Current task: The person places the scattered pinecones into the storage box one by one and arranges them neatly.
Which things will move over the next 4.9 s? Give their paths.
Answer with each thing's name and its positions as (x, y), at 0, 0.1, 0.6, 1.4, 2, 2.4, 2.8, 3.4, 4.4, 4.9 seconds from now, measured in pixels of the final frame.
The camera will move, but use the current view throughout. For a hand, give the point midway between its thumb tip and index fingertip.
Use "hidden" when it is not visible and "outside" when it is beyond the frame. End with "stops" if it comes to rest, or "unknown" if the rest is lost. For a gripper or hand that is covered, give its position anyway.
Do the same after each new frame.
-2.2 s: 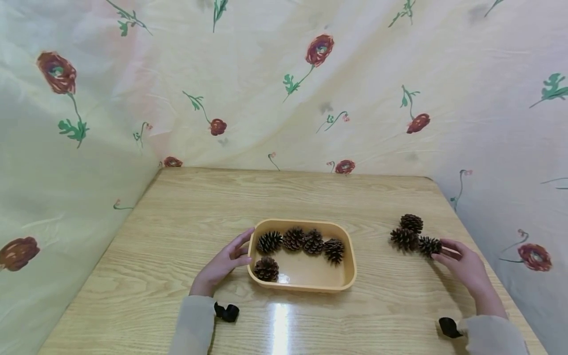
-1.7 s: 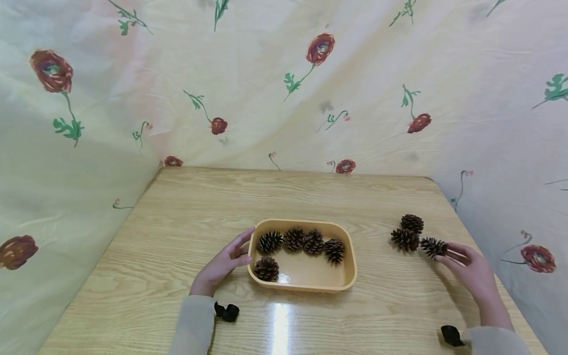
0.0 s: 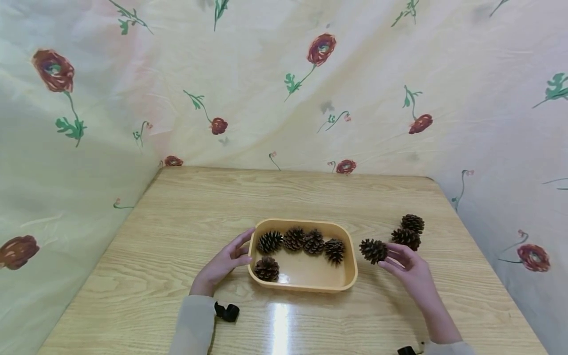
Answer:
brown pinecone: (374, 250) (369, 250) (353, 251) (319, 248) (303, 256) (290, 261) (285, 263) (286, 268) stops
right hand: (396, 254) (392, 254) (376, 253) (340, 250) (324, 257) (311, 262) (305, 263) (305, 269) (302, 271) (307, 268)

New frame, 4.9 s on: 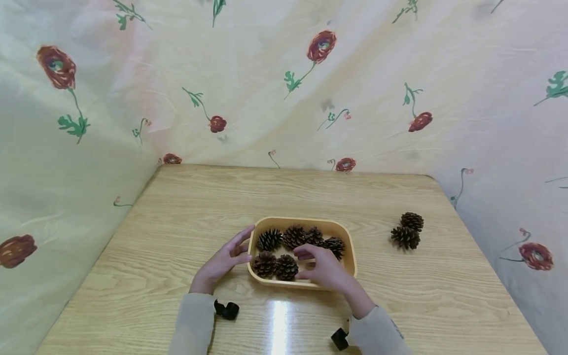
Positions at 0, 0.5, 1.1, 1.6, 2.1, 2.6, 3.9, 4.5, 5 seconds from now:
right hand: (308, 264) (322, 259) (347, 258) (360, 259) (381, 259) (408, 252) (430, 239) (428, 241) (428, 244)

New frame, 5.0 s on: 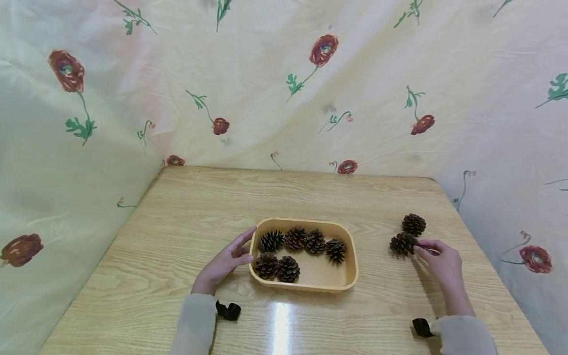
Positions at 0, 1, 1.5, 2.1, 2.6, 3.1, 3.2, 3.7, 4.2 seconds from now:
brown pinecone: (403, 245) (393, 246) (387, 244) (382, 244) (380, 242) (377, 237) (375, 236) (357, 243) (333, 254)
right hand: (430, 245) (420, 244) (413, 244) (409, 245) (408, 244) (405, 238) (403, 238) (386, 244) (362, 252)

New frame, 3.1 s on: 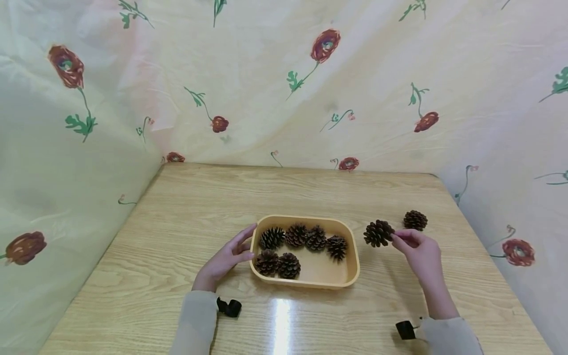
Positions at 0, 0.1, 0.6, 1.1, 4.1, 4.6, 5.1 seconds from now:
brown pinecone: (378, 234) (376, 233) (359, 240) (335, 251) hidden (308, 274) (308, 273)
right hand: (406, 235) (404, 235) (387, 241) (363, 249) unknown

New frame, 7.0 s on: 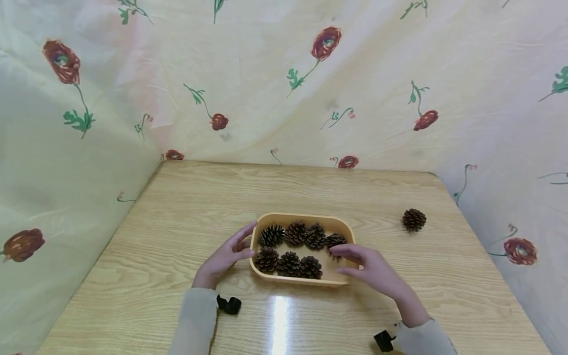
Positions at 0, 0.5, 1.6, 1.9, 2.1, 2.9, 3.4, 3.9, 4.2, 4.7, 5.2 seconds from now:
brown pinecone: (414, 220) (414, 220) (414, 220) (413, 220) (414, 220) (409, 221) (393, 222) (374, 224) (366, 225) (353, 237) (342, 249)
right hand: (347, 260) (377, 245) (436, 224) (434, 221) (433, 221) (428, 221) (411, 221) (393, 223) (385, 224) (370, 236) (358, 251)

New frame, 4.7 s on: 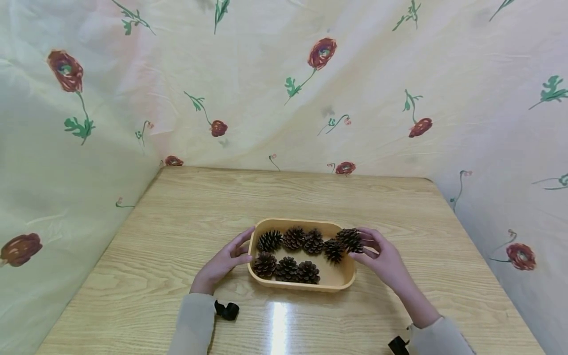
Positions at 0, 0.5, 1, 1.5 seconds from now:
brown pinecone: (350, 241) (338, 253) (339, 260) (341, 264)
right hand: (366, 240) (355, 255) (354, 260) (353, 266)

